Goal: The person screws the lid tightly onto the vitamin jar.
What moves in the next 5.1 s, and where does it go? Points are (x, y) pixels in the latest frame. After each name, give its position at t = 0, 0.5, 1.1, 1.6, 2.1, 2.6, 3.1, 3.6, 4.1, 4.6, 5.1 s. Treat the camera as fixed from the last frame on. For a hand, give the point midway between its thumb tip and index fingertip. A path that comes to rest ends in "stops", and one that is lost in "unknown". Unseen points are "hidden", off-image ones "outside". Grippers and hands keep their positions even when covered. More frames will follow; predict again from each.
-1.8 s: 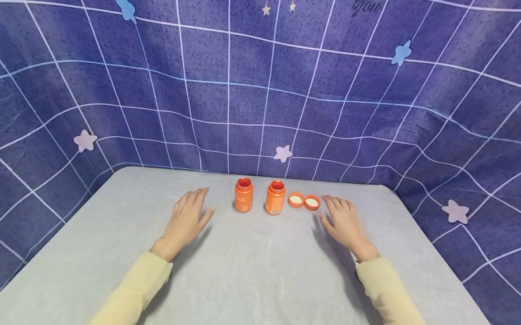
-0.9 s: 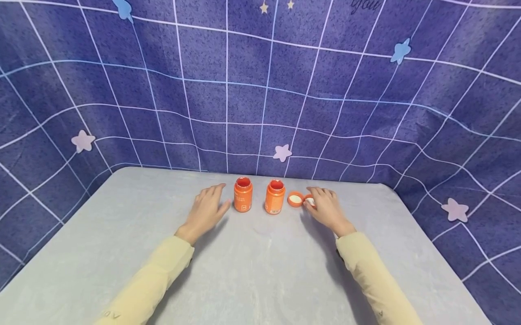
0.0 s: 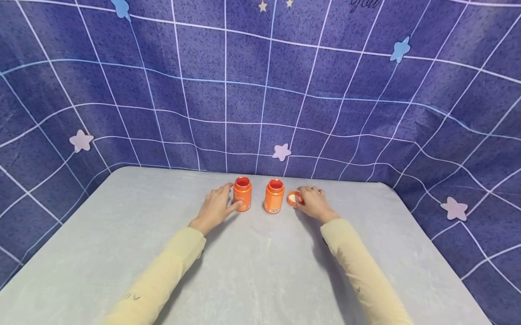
orange vitamin jar: (243, 195) (242, 195) (242, 195) (242, 195) (242, 198) (243, 203) (245, 207) (249, 212) (251, 216) (253, 220) (254, 220)
orange jar lid with white liner: (294, 199) (293, 198) (293, 200) (294, 200) (295, 200) (296, 203) (297, 206) (295, 207) (291, 209) (286, 208) (281, 208)
left hand: (232, 193) (235, 194) (235, 196) (234, 197) (234, 200) (234, 206) (236, 209) (240, 214) (242, 218) (244, 222) (244, 222)
right hand: (290, 198) (289, 199) (288, 201) (289, 202) (289, 201) (291, 204) (291, 206) (289, 207) (285, 209) (281, 209) (277, 209)

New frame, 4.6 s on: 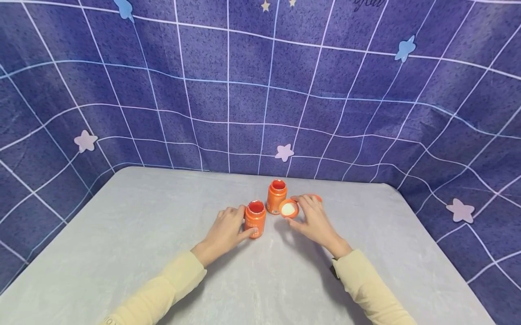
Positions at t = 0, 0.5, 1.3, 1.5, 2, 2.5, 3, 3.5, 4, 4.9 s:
orange jar lid with white liner: (289, 209) (284, 209) (279, 207) (277, 206) (275, 206) (274, 204) (272, 202) (268, 202) (262, 203) (259, 205)
right hand: (284, 210) (279, 210) (273, 208) (272, 207) (269, 206) (269, 205) (268, 203) (264, 204) (258, 206) (252, 210)

